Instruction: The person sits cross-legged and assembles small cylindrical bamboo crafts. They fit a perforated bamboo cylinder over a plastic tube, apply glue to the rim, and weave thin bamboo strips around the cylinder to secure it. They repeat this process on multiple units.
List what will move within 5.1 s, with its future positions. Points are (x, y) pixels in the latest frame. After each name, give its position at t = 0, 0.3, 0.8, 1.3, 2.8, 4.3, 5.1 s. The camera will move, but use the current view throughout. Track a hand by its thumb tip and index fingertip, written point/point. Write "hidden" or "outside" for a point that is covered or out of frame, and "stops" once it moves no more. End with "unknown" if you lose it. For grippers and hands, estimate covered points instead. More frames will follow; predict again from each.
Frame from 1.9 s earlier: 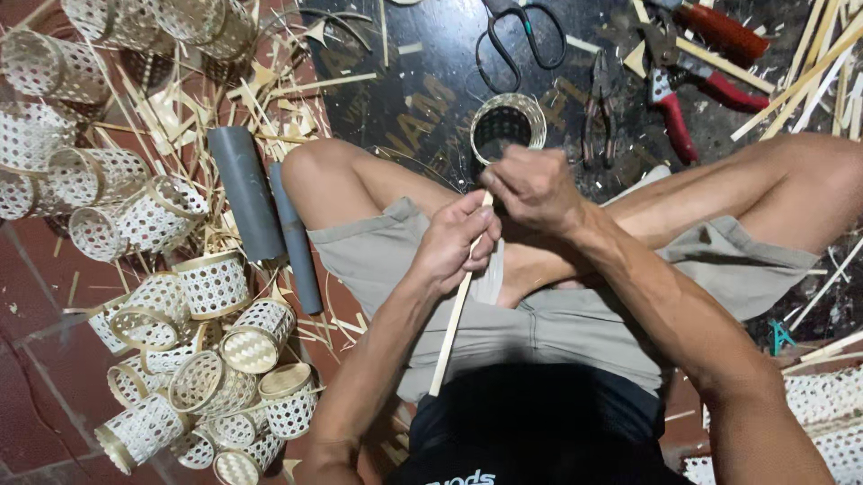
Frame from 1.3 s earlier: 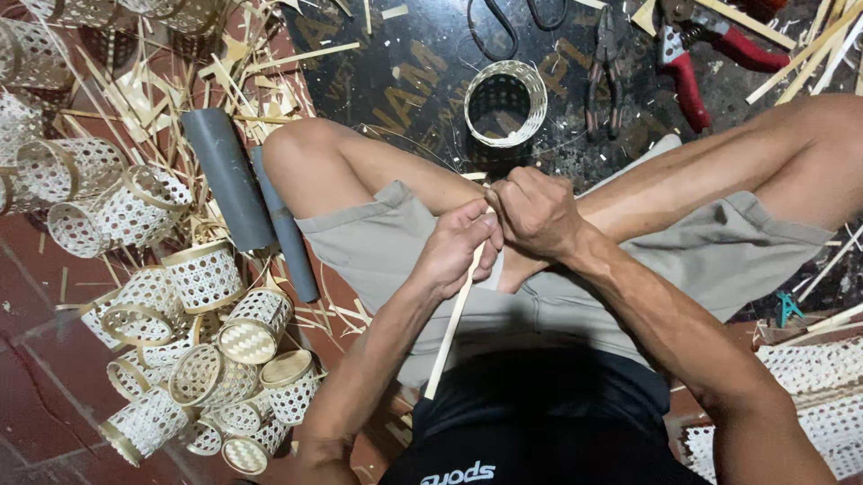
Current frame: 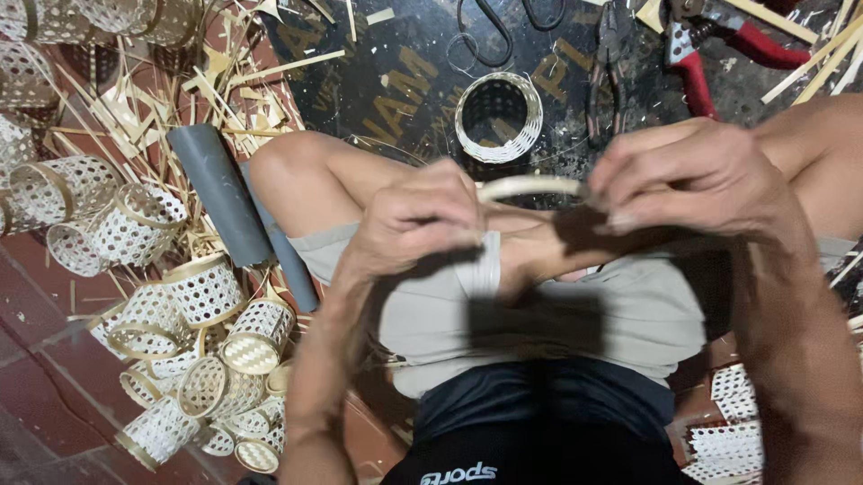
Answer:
perforated woven bamboo cylinder: (499, 119) (499, 119) (501, 112) (500, 111) (493, 151) (461, 235) (458, 238)
thin flat bamboo strip: (531, 185) (498, 81) (500, 76) (500, 74) (488, 113) hidden hidden
left hand: (471, 238)/(475, 227) (482, 184)/(490, 159) (485, 184)/(488, 160) (481, 180)/(487, 157) (480, 209)/(487, 191) (481, 274)/(477, 274) (463, 267)/(471, 255)
right hand: (618, 218)/(605, 212) (556, 184)/(541, 165) (530, 171)/(529, 154) (518, 156)/(527, 146) (532, 196)/(538, 179) (506, 269)/(503, 257) (499, 254)/(516, 246)

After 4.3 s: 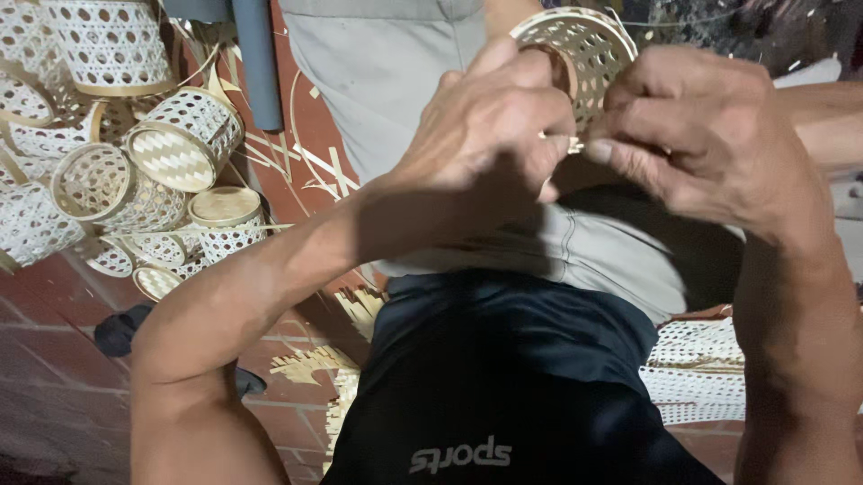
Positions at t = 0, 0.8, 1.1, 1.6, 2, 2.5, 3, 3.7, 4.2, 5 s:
perforated woven bamboo cylinder: (573, 74) (567, 77) (562, 72) (564, 68) (569, 68) (595, 58) (583, 65) (561, 78) stops
left hand: (569, 146)/(558, 146) (546, 128)/(561, 115) (540, 136)/(561, 122) (529, 118)/(563, 98) (586, 187)/(578, 94) (598, 133)/(608, 65) (603, 134)/(596, 62) (528, 150)/(551, 115) (522, 164)/(553, 117) (514, 150)/(562, 113)
right hand: (591, 153)/(601, 134) (595, 128)/(631, 122) (586, 135)/(615, 122) (589, 123)/(618, 114) (595, 115)/(617, 109) (614, 85)/(635, 90) (595, 114)/(619, 124) (586, 132)/(610, 135) (577, 148)/(594, 142) (576, 145)/(597, 147)

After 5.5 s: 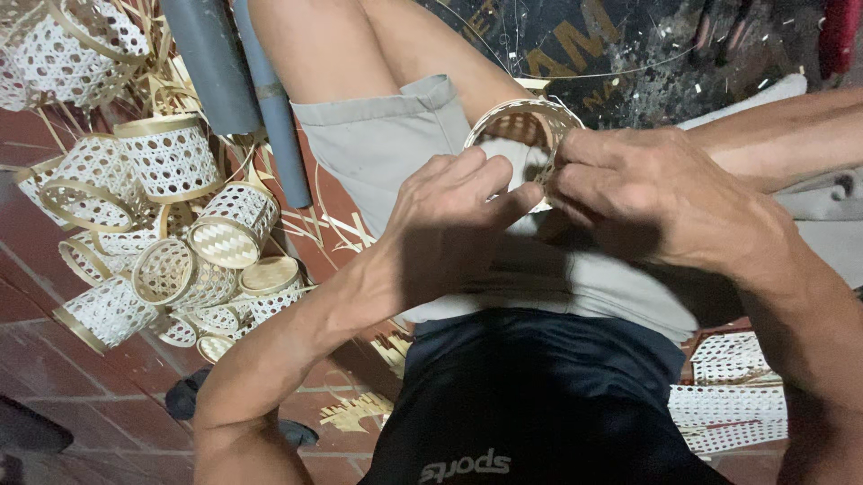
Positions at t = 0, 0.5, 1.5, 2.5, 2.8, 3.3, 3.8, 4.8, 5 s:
perforated woven bamboo cylinder: (526, 151) (526, 159) (522, 138) (506, 120) (523, 129) (527, 127) (531, 102) (543, 87) (542, 137)
left hand: (517, 222)/(536, 187) (505, 232)/(534, 202) (516, 197)/(549, 167) (514, 180)/(539, 159) (507, 194)/(534, 178) (511, 196)/(536, 180) (512, 166)/(541, 147) (511, 151)/(538, 115) (514, 213)/(532, 196)
right hand: (578, 205)/(584, 199) (572, 227)/(586, 207) (583, 177)/(557, 163) (533, 89)/(540, 54) (598, 134)/(552, 109) (599, 169)/(601, 148) (571, 174)/(570, 139) (608, 143)/(577, 105) (576, 210)/(555, 194)

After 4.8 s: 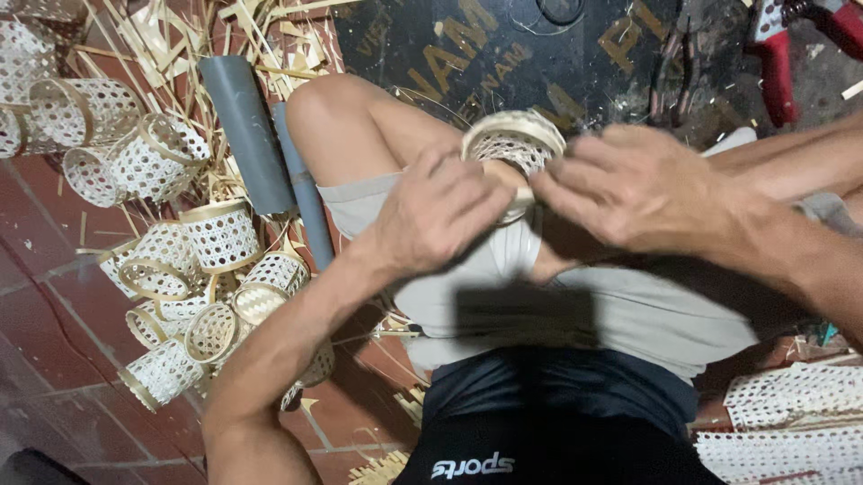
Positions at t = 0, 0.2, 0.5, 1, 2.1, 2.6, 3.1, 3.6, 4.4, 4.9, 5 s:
perforated woven bamboo cylinder: (512, 162) (522, 198) (536, 178) (548, 151) (584, 82) (588, 76) (591, 69) (591, 69) (602, 81) (606, 81) (609, 84)
narrow gray plastic tube: (303, 189) (303, 189) (303, 189) (303, 189) (303, 189) (303, 189) (303, 189) (244, 142) (747, 107) (698, 81) (707, 81)
left hand: (490, 214)/(506, 185) (501, 263)/(512, 249) (507, 192)/(503, 172) (518, 205)/(537, 112) (542, 87)/(539, 70) (545, 83)/(543, 68) (280, 116)/(267, 103) (302, 185)/(276, 173) (604, 149)/(584, 8) (602, 144)/(588, 2) (605, 144)/(587, 0)
right hand: (575, 200)/(542, 173) (562, 257)/(541, 244) (560, 171)/(565, 155) (563, 116)/(560, 112) (631, 59)/(630, 60) (635, 56)/(628, 44) (795, 13)/(784, 15) (769, 35)/(762, 11) (793, 139)/(840, 60) (700, 95)/(716, 33) (690, 93)/(708, 31)

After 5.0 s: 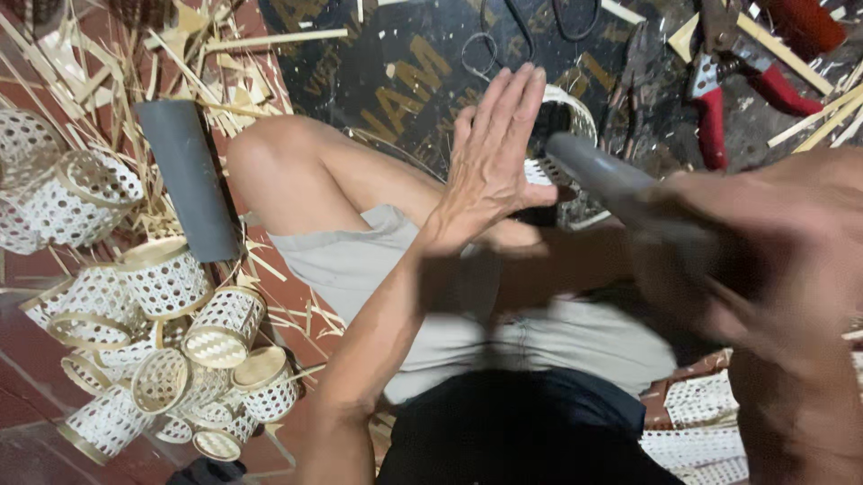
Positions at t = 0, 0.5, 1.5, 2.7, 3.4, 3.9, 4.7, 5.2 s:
perforated woven bamboo cylinder: (557, 139) (572, 131) (546, 147) (565, 138) (565, 131) (552, 136) (547, 134) (513, 172)
narrow gray plastic tube: (636, 193) (605, 177) (641, 235) (607, 184) (599, 178) (850, 22) outside hidden
left hand: (554, 195)/(534, 73) (559, 178)/(538, 61) (551, 204)/(522, 98) (558, 186)/(526, 79) (567, 188)/(524, 75) (502, 136)/(476, 91) (487, 136)/(494, 100) (489, 162)/(489, 139)
right hand: (621, 212)/(635, 161) (614, 203)/(637, 171) (628, 260)/(697, 224) (605, 219)/(621, 168) (603, 200)/(657, 182) (848, 67)/outside (565, 104)/(560, 104) (544, 147)/(545, 144)

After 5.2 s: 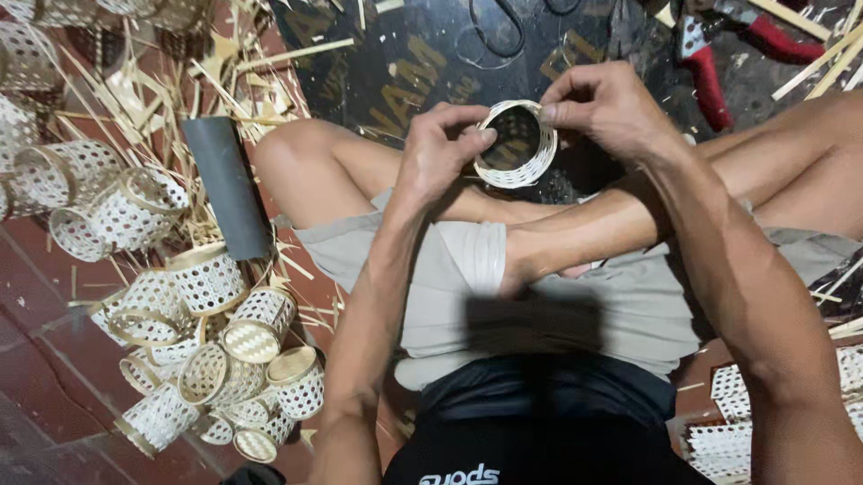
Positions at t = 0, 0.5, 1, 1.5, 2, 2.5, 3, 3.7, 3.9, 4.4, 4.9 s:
perforated woven bamboo cylinder: (515, 143) (517, 153) (526, 163) (529, 153) (530, 152) (532, 152) (524, 159) (523, 164) (533, 137) (528, 143) (550, 170)
left hand: (490, 134)/(488, 112) (497, 133)/(497, 119) (507, 137)/(503, 130) (504, 178)/(488, 157) (503, 173)/(489, 143) (522, 122)/(498, 131) (522, 128)/(495, 139) (530, 132)/(504, 130) (495, 131)/(494, 117) (491, 140)/(491, 130) (529, 173)/(521, 140)
right hand: (542, 114)/(544, 113) (546, 128)/(550, 125) (545, 140)/(552, 127) (558, 158)/(572, 150) (559, 161)/(574, 154) (542, 125)/(562, 118) (547, 148)/(551, 121) (549, 150)/(547, 125) (561, 133)/(567, 108) (554, 157)/(561, 114) (553, 139)/(555, 128)

